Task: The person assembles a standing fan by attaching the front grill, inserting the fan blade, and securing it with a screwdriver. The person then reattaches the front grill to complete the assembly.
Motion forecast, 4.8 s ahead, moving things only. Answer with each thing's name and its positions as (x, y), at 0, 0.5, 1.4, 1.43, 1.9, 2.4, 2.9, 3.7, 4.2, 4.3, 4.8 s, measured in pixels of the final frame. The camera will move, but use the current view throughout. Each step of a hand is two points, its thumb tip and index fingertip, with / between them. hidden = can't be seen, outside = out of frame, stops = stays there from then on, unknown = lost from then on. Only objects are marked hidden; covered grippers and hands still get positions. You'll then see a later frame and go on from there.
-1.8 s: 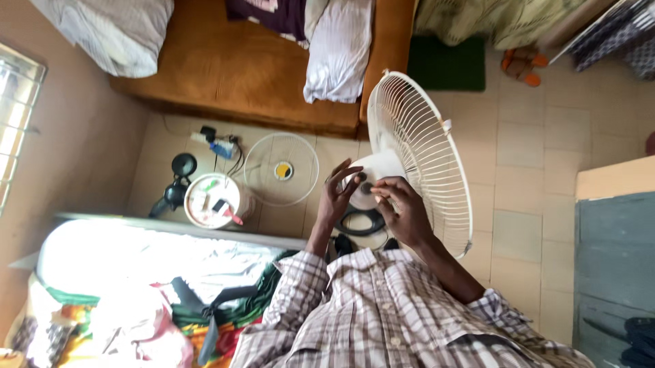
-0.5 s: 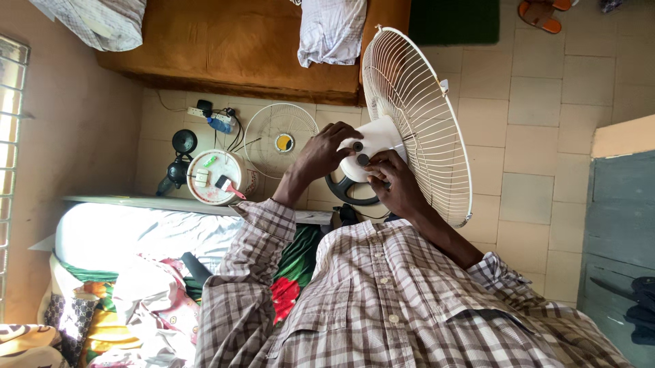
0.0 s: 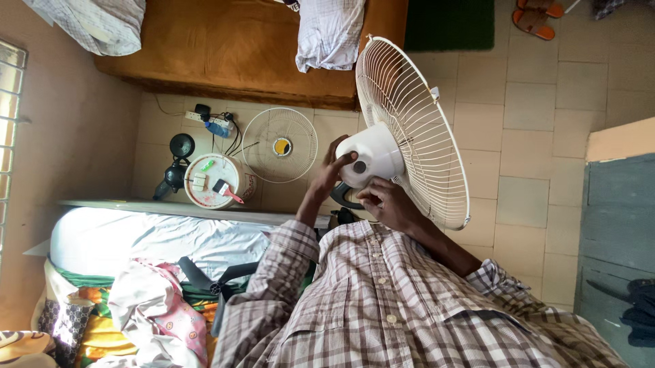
white standing fan: (386, 150) (384, 151) (386, 145) (385, 144) (384, 133) (400, 116) (401, 104) (353, 106) stops
black three-blade fan propeller: (218, 288) (218, 288) (218, 288) (218, 288) (218, 288) (218, 288) (218, 288) (218, 288) (218, 288) (218, 288) (175, 285)
left hand: (354, 156)/(348, 138) (350, 157)/(340, 141) (355, 152)/(340, 140) (355, 152)/(340, 140) (366, 155)/(337, 150) (394, 246)/(382, 244) (369, 256)/(361, 252) (259, 291)/(257, 286) (247, 328)/(250, 324) (238, 330)/(242, 325) (226, 322)/(230, 318)
right hand: (361, 203)/(360, 199) (367, 204)/(362, 198) (410, 145)/(406, 140) (410, 146)/(405, 141) (417, 141)/(414, 138) (443, 181)/(437, 172) (421, 203)/(419, 192) (323, 224)/(323, 221) (228, 256)/(234, 255) (218, 259)/(228, 258) (192, 274)/(192, 260)

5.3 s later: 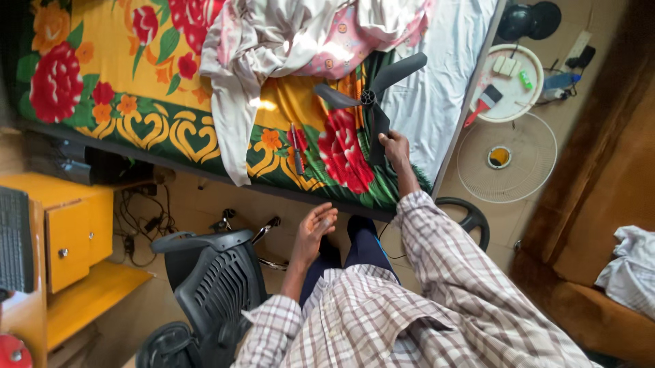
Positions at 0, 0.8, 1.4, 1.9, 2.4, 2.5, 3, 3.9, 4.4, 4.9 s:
black three-blade fan propeller: (367, 97) (224, 269) (212, 236) (200, 257) outside outside outside outside outside outside
red and black screwdriver: (297, 151) (297, 151) (297, 151) (341, 210) (388, 312) (388, 339) outside outside outside outside
left hand: (329, 218)/(329, 205) (260, 236)/(264, 222) (238, 237)/(243, 225) (253, 235)/(252, 215) (272, 352)/(266, 313) outside/(275, 345) outside outside outside outside
right hand: (379, 134)/(381, 130) (329, 229)/(325, 227) (326, 195)/(340, 192) (331, 224)/(330, 226) (383, 354)/(381, 334) outside outside outside outside outside

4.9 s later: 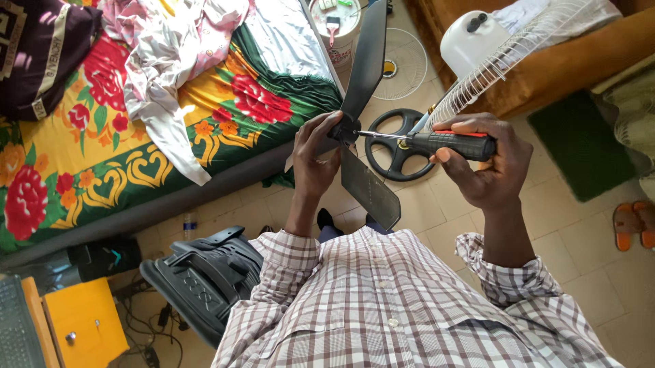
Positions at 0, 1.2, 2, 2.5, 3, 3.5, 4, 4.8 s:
black three-blade fan propeller: (347, 129) (346, 129) (346, 123) (354, 118) (355, 113) (356, 112) (355, 107) (363, 100)
red and black screwdriver: (432, 142) (429, 143) (429, 131) (439, 125) (443, 126) (441, 133) (441, 122) (463, 85)
left hand: (342, 148)/(337, 113) (345, 145)/(338, 116) (343, 142)/(340, 109) (352, 138)/(347, 107) (350, 133)/(347, 102) (353, 129)/(348, 100) (352, 127)/(347, 98) (361, 121)/(354, 93)
right hand: (440, 151)/(461, 128) (432, 157)/(455, 133) (435, 138)/(448, 101) (443, 138)/(461, 98) (446, 135)/(471, 96) (446, 130)/(471, 99) (443, 134)/(473, 99) (475, 95)/(491, 51)

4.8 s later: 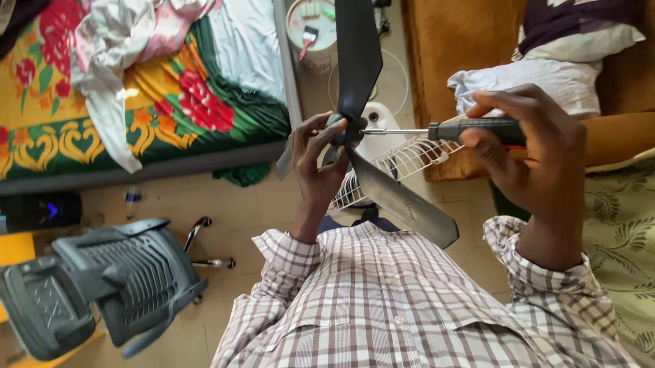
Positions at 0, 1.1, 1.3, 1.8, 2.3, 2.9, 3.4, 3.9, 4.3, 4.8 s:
black three-blade fan propeller: (350, 130) (346, 127) (349, 128) (344, 123) (302, 109) (299, 106) (298, 110) (262, 150) (294, 193) (324, 285)
red and black screwdriver: (448, 131) (432, 136) (430, 136) (445, 135) (546, 116) (541, 123) (568, 131) (587, 137) (588, 140) (534, 202)
left hand: (348, 148)/(340, 123) (352, 144)/(337, 118) (356, 144)/(338, 118) (351, 139)/(326, 111) (315, 134)/(283, 92) (298, 131)/(288, 79) (291, 142)/(285, 84) (259, 180)/(235, 129) (303, 220)/(265, 187) (314, 306)/(295, 286)
right hand: (459, 142)/(476, 102) (431, 159)/(447, 118) (429, 156)/(452, 98) (449, 155)/(477, 106) (565, 131)/(588, 114) (573, 137)/(581, 121) unknown

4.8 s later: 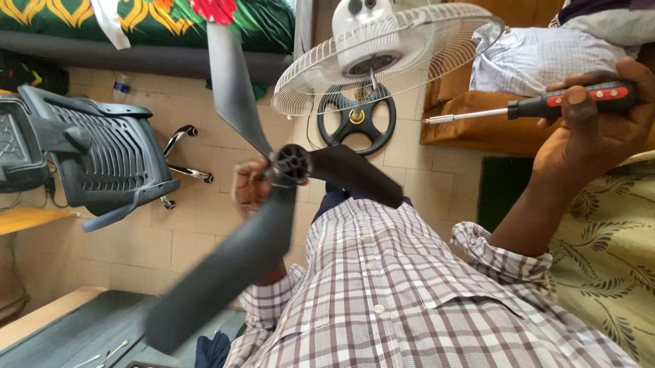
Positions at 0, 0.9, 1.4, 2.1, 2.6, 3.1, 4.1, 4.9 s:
white standing fan: (368, 49) (381, 70) (393, 62) (398, 64) (395, 74) (398, 79) (392, 83) (396, 85)
black three-blade fan propeller: (292, 165) (358, 183) (381, 163) (394, 133) (393, 128) (402, 127) (405, 127) (409, 131)
red and black screwdriver: (537, 106) (410, 131) (422, 128) (434, 130) hidden hidden hidden hidden
left hand: (276, 183)/(258, 161) (358, 205)/(342, 190) (380, 181)/(359, 163) (400, 150)/(382, 128) (401, 141)/(382, 122) (411, 141)/(400, 126) (415, 140)/(396, 117) (417, 145)/(401, 125)
right hand: (570, 99)/(613, 79) (385, 96)/(375, 103) (391, 99)/(390, 102) (404, 102)/(402, 106) (402, 108)/(406, 119) (411, 118)/(411, 120) (409, 123)/(403, 117) (406, 127)/(402, 125)

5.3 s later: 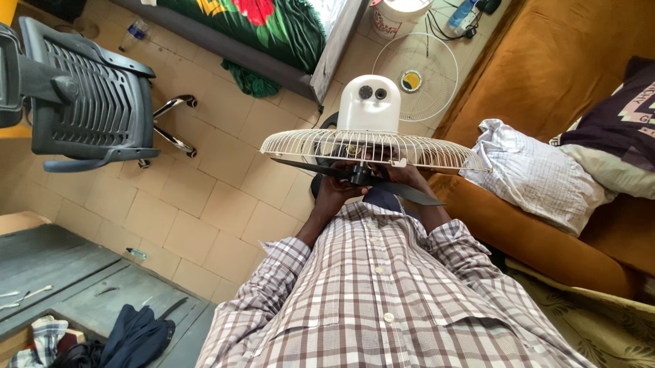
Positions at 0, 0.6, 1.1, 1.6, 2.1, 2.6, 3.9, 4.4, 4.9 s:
white standing fan: (367, 125) (368, 126) (367, 131) (371, 135) (371, 139) (374, 139) (376, 137) (373, 132) (358, 102)
black three-blade fan propeller: (359, 175) (360, 177) (359, 182) (363, 185) (362, 184) (365, 182) (366, 180) (364, 179) (358, 149)
left hand: (365, 190)/(355, 166) (361, 192)/(352, 170) (358, 196)/(353, 167) (362, 197)/(359, 182) (363, 199)/(359, 176) (367, 197)/(362, 175) (370, 195)/(367, 174) (368, 189)/(364, 161) (364, 166)/(362, 154)
right hand: (377, 174)/(373, 168) (390, 181)/(389, 179) (384, 172)/(384, 175) (385, 175)/(377, 164) (389, 175)/(373, 166) (405, 205)/(395, 189) (385, 181)/(373, 163) (410, 190)/(411, 171) (431, 190)/(440, 165)

